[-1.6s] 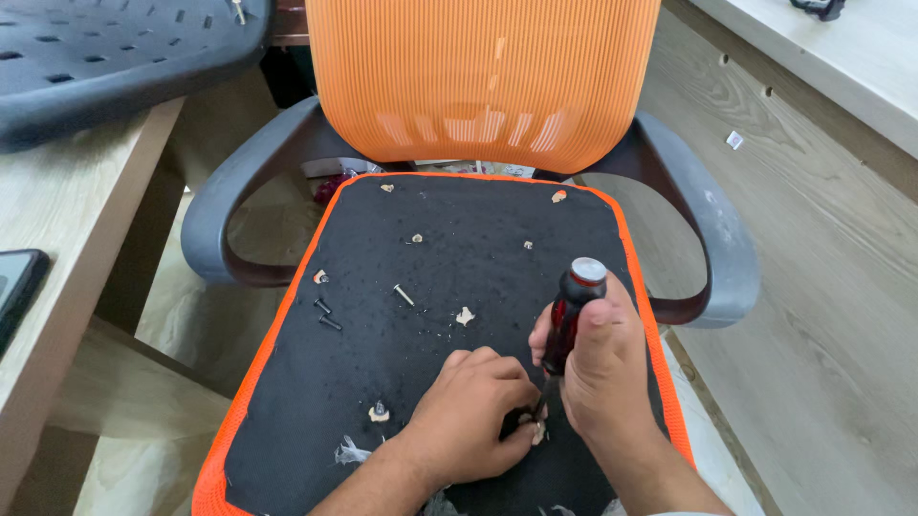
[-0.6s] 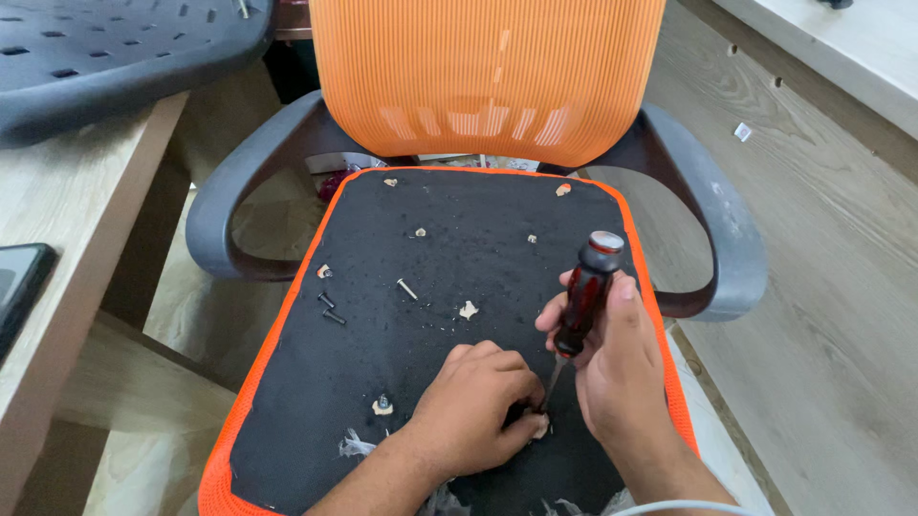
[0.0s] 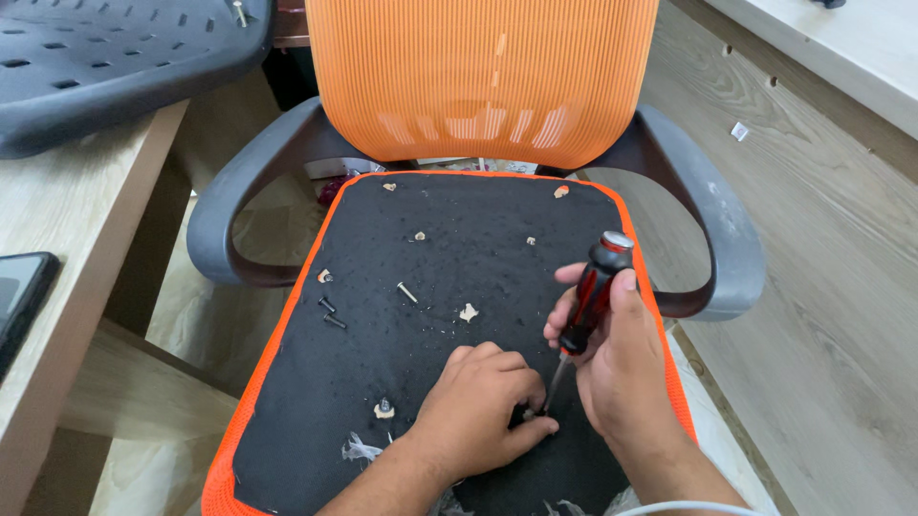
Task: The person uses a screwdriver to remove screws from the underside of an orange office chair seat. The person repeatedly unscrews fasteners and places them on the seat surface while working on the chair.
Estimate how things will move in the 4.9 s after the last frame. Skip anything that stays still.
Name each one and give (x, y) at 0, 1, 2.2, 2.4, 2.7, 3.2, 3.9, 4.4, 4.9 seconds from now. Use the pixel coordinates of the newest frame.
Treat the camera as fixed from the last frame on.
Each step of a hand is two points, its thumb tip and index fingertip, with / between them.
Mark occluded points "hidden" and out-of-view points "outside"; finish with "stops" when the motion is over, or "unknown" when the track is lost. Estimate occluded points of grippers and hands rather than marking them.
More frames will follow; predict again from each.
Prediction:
red and black screwdriver: (582, 318) (575, 320) (571, 331) (569, 324) (557, 327) (571, 328) (576, 329) (569, 320) (578, 329)
right hand: (636, 273)/(569, 278) (604, 296)/(588, 267) (594, 294)/(575, 285) (617, 279)/(557, 278) (602, 288)/(552, 299) (598, 293)/(561, 309) (631, 278)/(563, 318) (573, 301)/(563, 294) (631, 291)/(567, 305)

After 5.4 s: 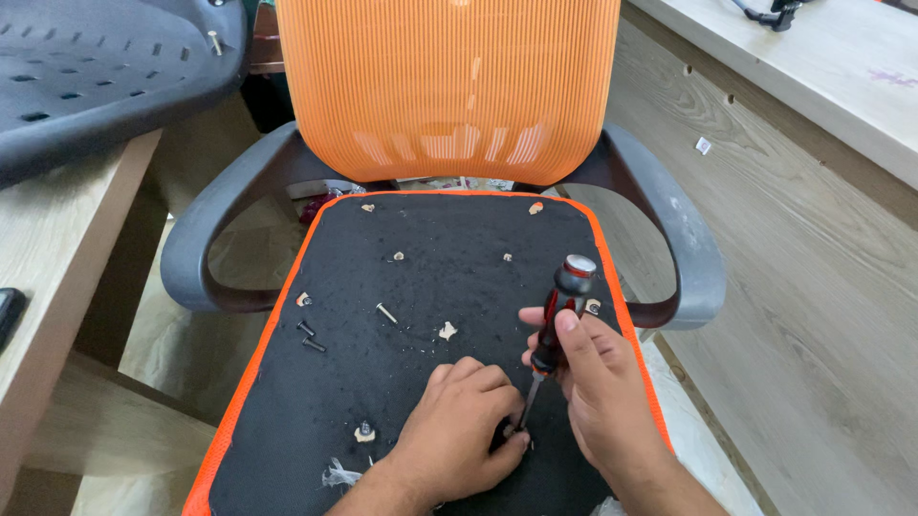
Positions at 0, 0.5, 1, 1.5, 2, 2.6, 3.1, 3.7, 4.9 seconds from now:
red and black screwdriver: (552, 341) (550, 338) (567, 350) (592, 346) (600, 346) (611, 352) (614, 354) (623, 348) (614, 346)
left hand: (522, 446)/(511, 429) (519, 447)/(506, 433) (523, 448)/(517, 421) (519, 450)/(508, 442) (521, 446)/(523, 418) (522, 445)/(521, 412) (518, 443)/(520, 416) (519, 440)/(515, 419) (518, 443)/(508, 427)
right hand: (569, 313)/(532, 317) (556, 335)/(530, 331) (565, 351)/(538, 360) (576, 354)/(563, 349) (581, 355)/(572, 353) (585, 356)/(582, 357) (595, 351)/(585, 358) (613, 349)/(598, 350) (605, 345)/(591, 347)

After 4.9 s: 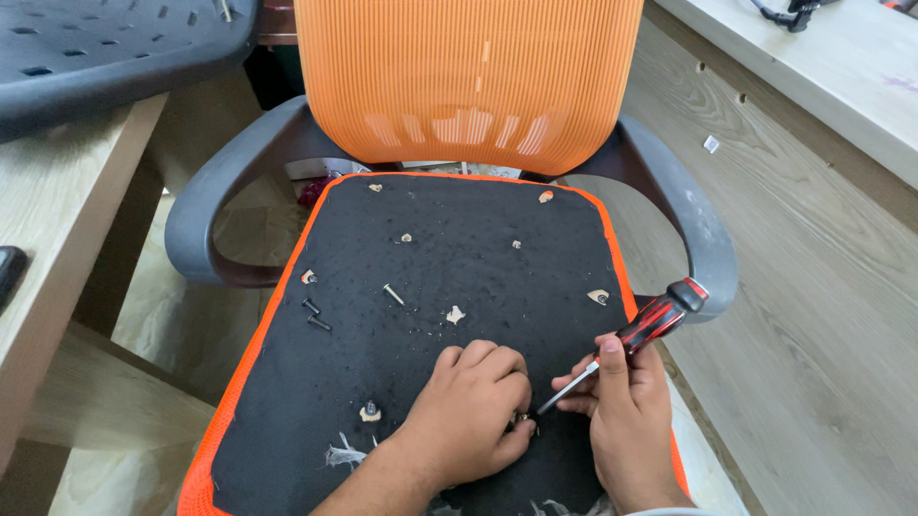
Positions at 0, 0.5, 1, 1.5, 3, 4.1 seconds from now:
red and black screwdriver: (624, 341) (640, 347) (658, 353) (659, 352) (610, 310) (599, 308)
silver screw: (524, 419) (527, 415) (530, 412) (533, 409) stops
left hand: (525, 433)/(516, 417) (540, 421)/(525, 402) (542, 418)/(521, 408) (544, 430)/(530, 412) (536, 418)/(525, 410) (533, 419)/(528, 410)
right hand: (616, 339)/(600, 341) (610, 344)/(614, 339) (642, 345)/(637, 341) (644, 344)/(639, 340) (569, 350)/(591, 306) (574, 353)/(585, 305)

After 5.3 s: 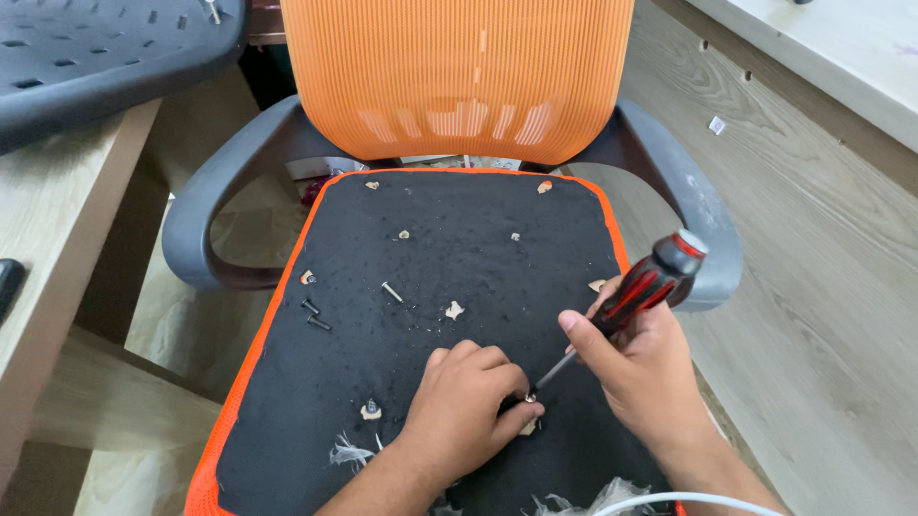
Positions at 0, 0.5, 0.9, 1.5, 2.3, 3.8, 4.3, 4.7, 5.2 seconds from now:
red and black screwdriver: (621, 307) (598, 297) (600, 305) (576, 297) (521, 339) stops
silver screw: (531, 400) (528, 401) (527, 395) (473, 342) (460, 331) (463, 332) (464, 334) (466, 337) (469, 340)
left hand: (538, 416)/(520, 404) (538, 419)/(515, 408) (539, 413)/(518, 403) (482, 339)/(470, 343) (474, 339)/(458, 320) (478, 340)/(462, 327) (481, 340)/(465, 327) (482, 345)/(464, 329) (485, 349)/(465, 336)
right hand: (568, 318)/(592, 295) (563, 332)/(579, 288) (562, 337)/(581, 291) (552, 314)/(564, 280) (509, 345)/(523, 317) (504, 355)/(517, 320) stops

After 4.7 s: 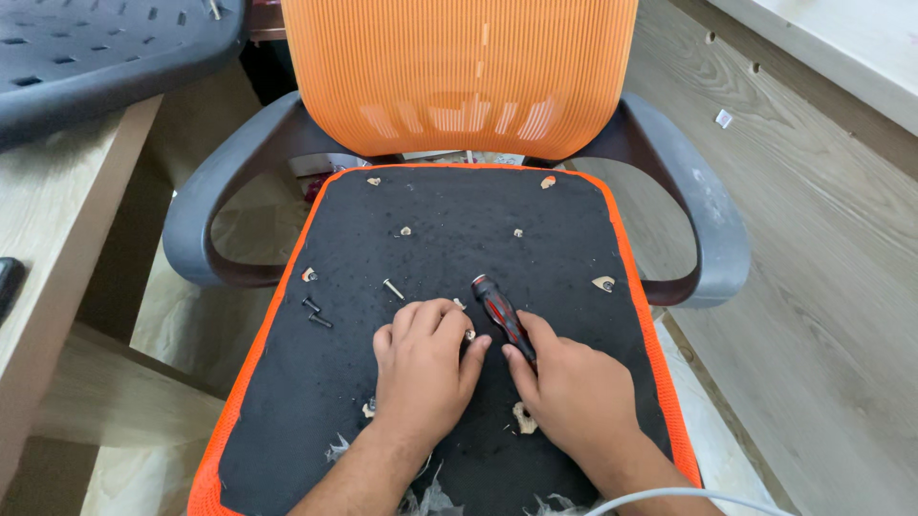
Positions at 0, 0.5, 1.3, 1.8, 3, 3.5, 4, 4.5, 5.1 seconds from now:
red and black screwdriver: (518, 337) (519, 337) (519, 345) (519, 341) (532, 321) (610, 309) (608, 309) (630, 304) (642, 298)
silver screw: (470, 334) (473, 337) (473, 335) (474, 337) (482, 348) (503, 374) (527, 403) (544, 396) (551, 399)
left hand: (486, 343)/(468, 326) (489, 346)/(469, 333) (491, 343)/(473, 330) (491, 347)/(474, 332) (497, 360)/(479, 355) (539, 417)/(541, 414) (526, 411)/(531, 399) (539, 412)/(545, 398) (540, 415)/(559, 394)
right hand: (508, 351)/(522, 312) (508, 350)/(522, 316) (508, 359)/(522, 329) (508, 353)/(522, 322) (528, 334)/(539, 316) (609, 297)/(595, 288) (606, 300)/(596, 287) (636, 298)/(624, 285) (653, 296)/(639, 286)

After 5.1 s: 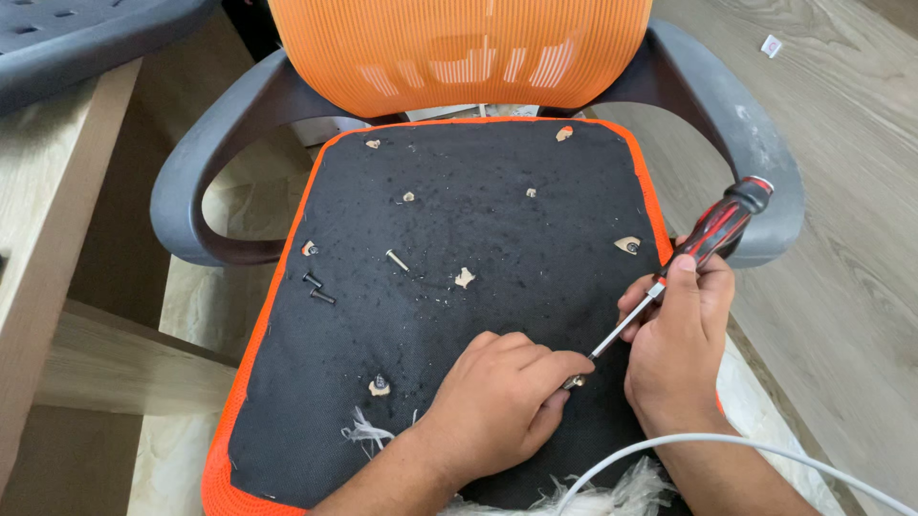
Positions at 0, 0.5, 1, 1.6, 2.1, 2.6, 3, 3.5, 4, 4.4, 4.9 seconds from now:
red and black screwdriver: (678, 262) (675, 262) (674, 266) (674, 264) (672, 265) (649, 274) (654, 270) (581, 277) (601, 278) stops
silver screw: (575, 381) (579, 407) (570, 394) (561, 378) (551, 384) (550, 384) (548, 385) (550, 384) (544, 382) stops
left hand: (563, 398)/(584, 375) (568, 414)/(579, 402) (558, 402)/(574, 387) (555, 397)/(566, 371) (557, 400)/(567, 368) (556, 399)/(536, 384) (555, 401)/(538, 367) (554, 400)/(529, 387) (554, 399)/(534, 383) stops
right hand: (692, 259)/(674, 248) (690, 256)/(675, 248) (682, 262)/(673, 254) (674, 262)/(670, 254) (669, 270)/(672, 250) (630, 298)/(644, 250) (639, 282)/(653, 248) (560, 310)/(585, 253) (575, 313)/(600, 258) (569, 314)/(594, 270) (604, 306)/(581, 274)

